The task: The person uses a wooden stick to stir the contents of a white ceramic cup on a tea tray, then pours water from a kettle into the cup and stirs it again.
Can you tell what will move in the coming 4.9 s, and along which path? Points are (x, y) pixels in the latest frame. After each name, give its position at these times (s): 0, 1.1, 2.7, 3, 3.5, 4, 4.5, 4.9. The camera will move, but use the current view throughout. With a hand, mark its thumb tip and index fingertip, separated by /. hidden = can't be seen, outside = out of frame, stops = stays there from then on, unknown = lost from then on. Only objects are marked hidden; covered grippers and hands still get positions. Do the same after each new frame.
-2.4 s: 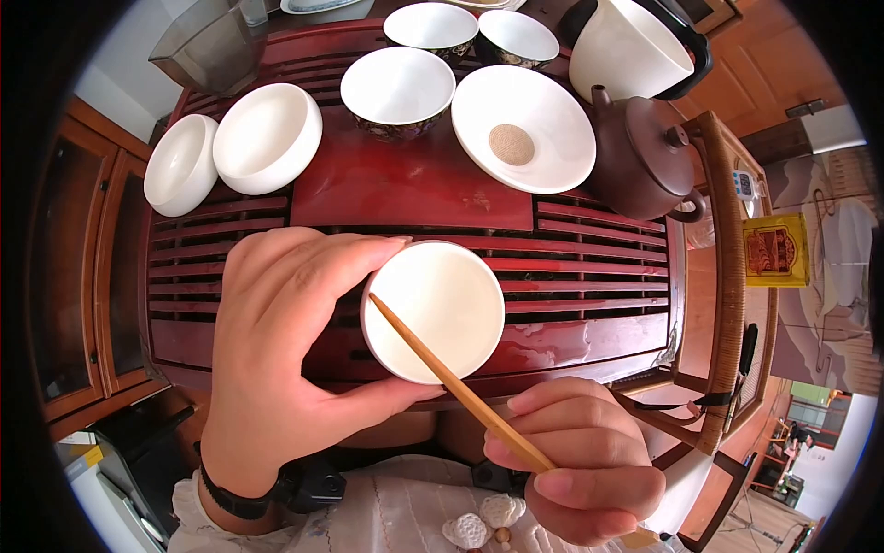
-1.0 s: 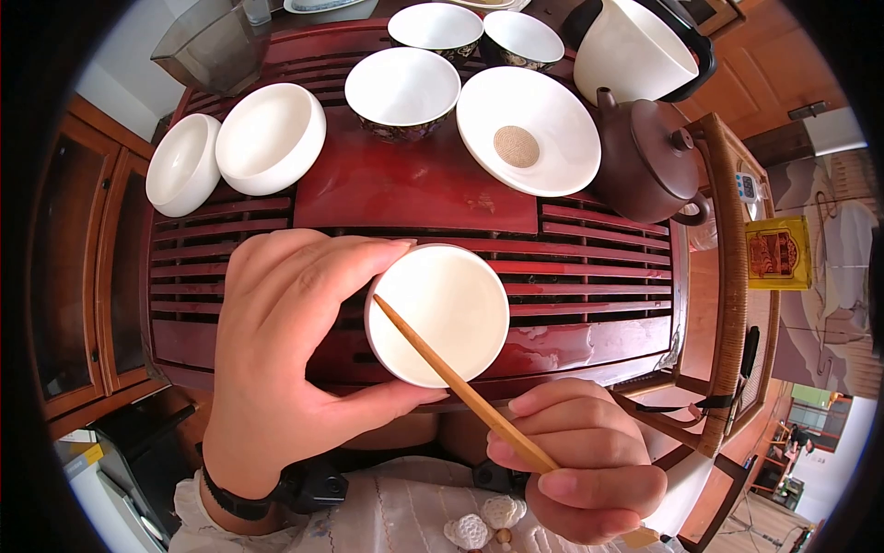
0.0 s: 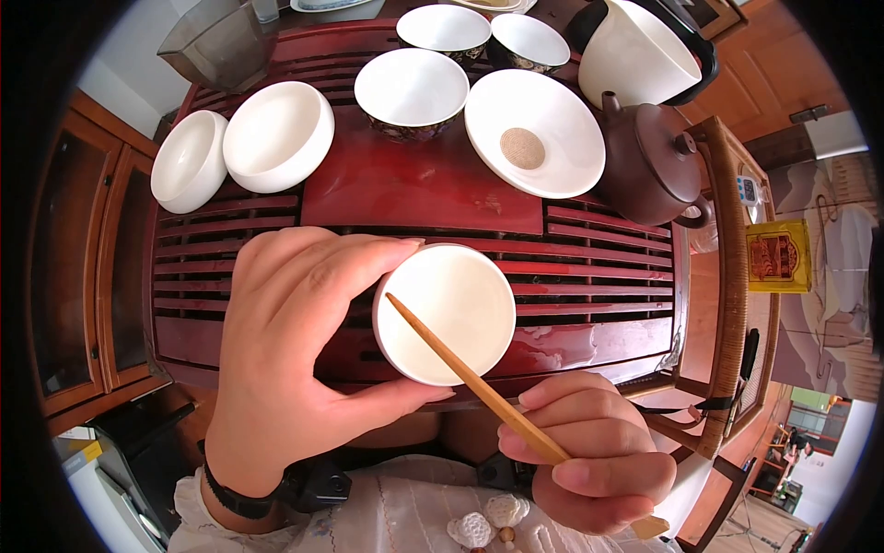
wooden tea stick: (517, 420) (513, 425) (514, 418) (512, 422) (526, 412) (522, 414) (525, 411) (534, 423)
right hand: (644, 522)/(574, 467) (643, 525)/(571, 467) (645, 519)/(572, 464) (643, 523)/(572, 466) (650, 521)/(579, 460) (667, 513)/(594, 466) (657, 505)/(582, 455) (640, 506)/(570, 435)

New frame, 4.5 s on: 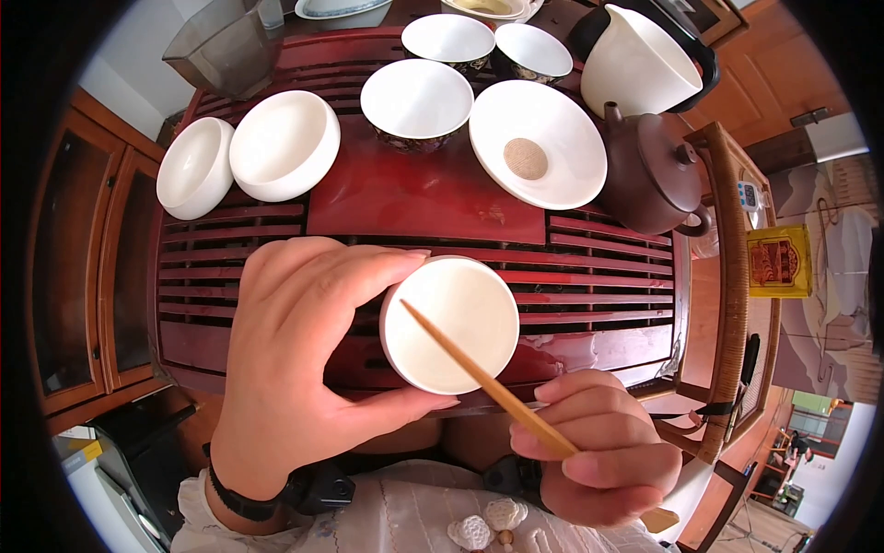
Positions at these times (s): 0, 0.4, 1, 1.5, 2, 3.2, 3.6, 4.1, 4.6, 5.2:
wooden tea stick: (528, 418) (536, 429) (566, 399) (563, 424) (556, 427) (551, 423) (573, 412) (582, 408) (575, 421) (558, 421)
white ceramic cup: (450, 325) (449, 323) (439, 316) (437, 318) (441, 324) (446, 330) (445, 330) (441, 341) (426, 327) (429, 330)
left hand: (414, 390)/(410, 267) (428, 399)/(406, 254) (446, 410)/(387, 252) (435, 403)/(397, 256) (424, 396)/(404, 262) (438, 402)/(417, 267) (412, 392)/(424, 256) (407, 397)/(417, 272) (432, 402)/(389, 261) (445, 406)/(394, 269)
right hand: (655, 509)/(583, 460) (638, 509)/(571, 441) (635, 490)/(577, 418) (606, 490)/(564, 438) (646, 518)/(579, 446) (588, 494)/(551, 434) (609, 472)/(574, 422) (642, 462)/(591, 416) (615, 486)/(577, 431) (568, 490)/(553, 428)

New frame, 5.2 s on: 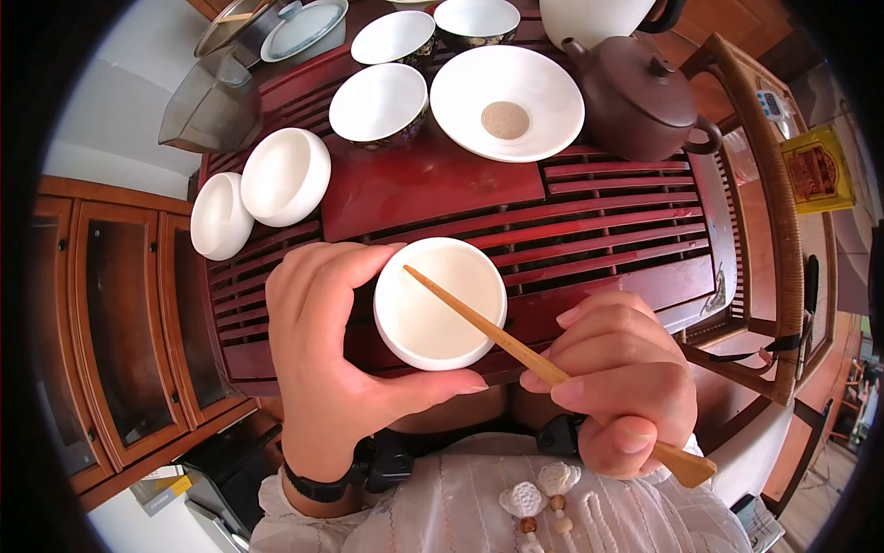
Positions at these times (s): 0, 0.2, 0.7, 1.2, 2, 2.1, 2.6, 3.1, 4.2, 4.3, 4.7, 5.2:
wooden tea stick: (557, 376) (551, 371) (553, 353) (545, 351) (536, 368) (540, 365) (538, 386) (554, 423) (534, 392) (519, 396) (526, 393) (502, 417)
left hand: (474, 374)/(394, 256) (471, 374)/(380, 252) (450, 365)/(391, 230) (475, 381)/(382, 246) (453, 367)/(395, 249) (451, 367)/(395, 248) (456, 363)/(401, 250) (457, 357)/(404, 251) (467, 370)/(399, 255) stops
right hand: (571, 450)/(555, 384) (585, 455)/(558, 380) (610, 405)/(566, 364) (629, 456)/(582, 371) (643, 447)/(573, 388) (636, 451)/(572, 383) (586, 482)/(543, 405) (502, 450)/(537, 401) (573, 532)/(555, 432) (564, 531)/(547, 435) (556, 547)/(552, 444) (504, 486)/(517, 442)

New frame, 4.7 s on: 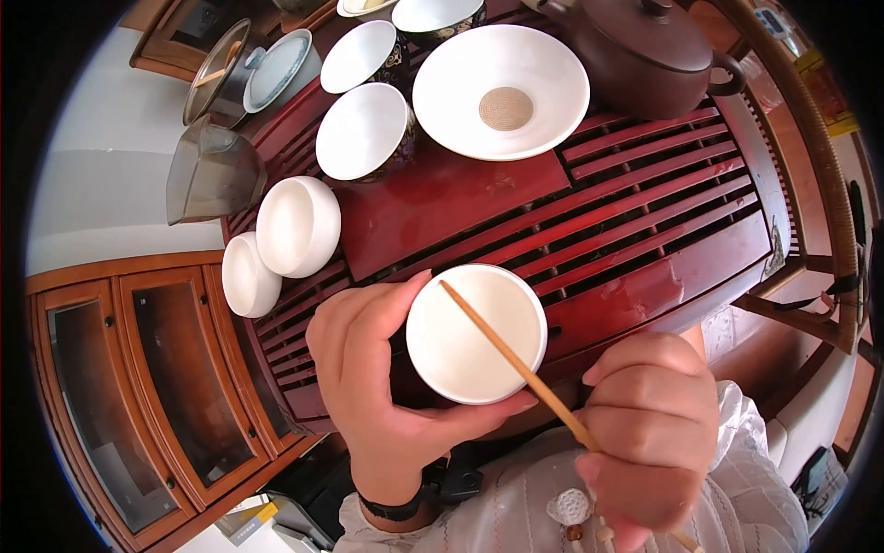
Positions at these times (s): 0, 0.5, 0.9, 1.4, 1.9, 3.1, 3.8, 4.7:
wooden tea stick: (569, 420) (550, 441) (562, 429) (556, 433) (577, 434) (552, 438) (557, 433) (564, 432)
right hand: outside/(595, 475) (554, 510)/(567, 466) outside/(574, 466) (576, 552)/(572, 465) outside/(582, 455) outside/(572, 465) (572, 513)/(586, 463) outside/(576, 471)

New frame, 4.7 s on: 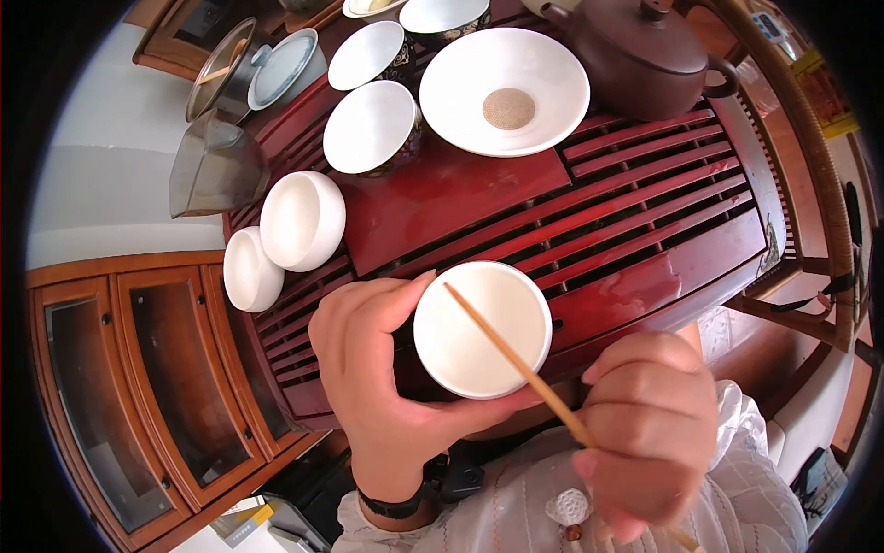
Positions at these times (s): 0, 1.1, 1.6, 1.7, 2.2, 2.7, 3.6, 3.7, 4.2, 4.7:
wooden tea stick: (569, 420) (560, 423) (560, 422) (552, 431) (566, 443) (570, 446) (565, 447) (579, 431) (581, 429) (575, 433)
right hand: (593, 550)/(581, 460) (573, 519)/(578, 454) (563, 496)/(579, 455) outside/(581, 467) (581, 550)/(572, 471) (559, 525)/(574, 466) (548, 517)/(570, 465) (553, 514)/(573, 461) stops

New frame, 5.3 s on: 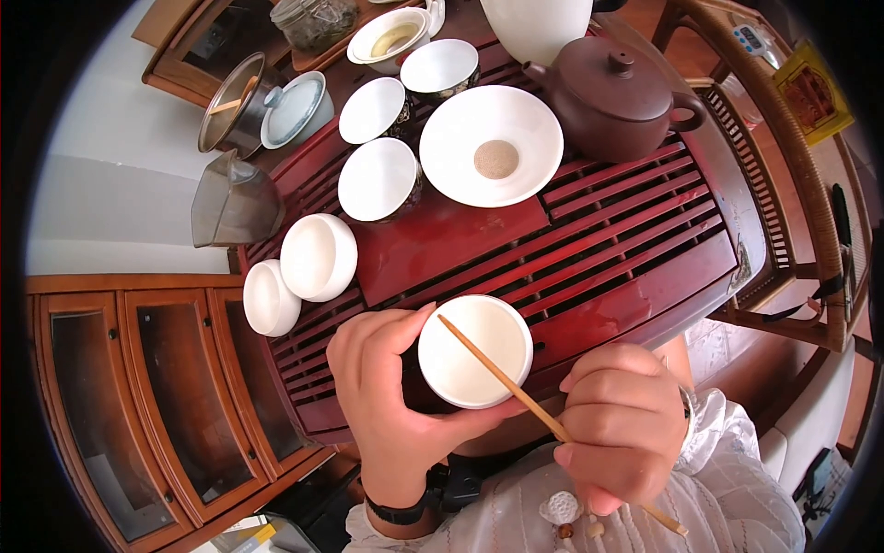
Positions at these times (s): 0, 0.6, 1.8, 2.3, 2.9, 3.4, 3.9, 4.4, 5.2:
wooden tea stick: (557, 429) (548, 438) (582, 434) (557, 437) (558, 434) (556, 441) (555, 430) (545, 435) (553, 426)
right hand: (572, 527)/(559, 455) (571, 526)/(558, 453) (604, 530)/(580, 447) (535, 502)/(558, 451) (524, 496)/(555, 447) (545, 512)/(552, 450) (556, 524)/(552, 441) (541, 525)/(546, 451) (541, 517)/(555, 447)

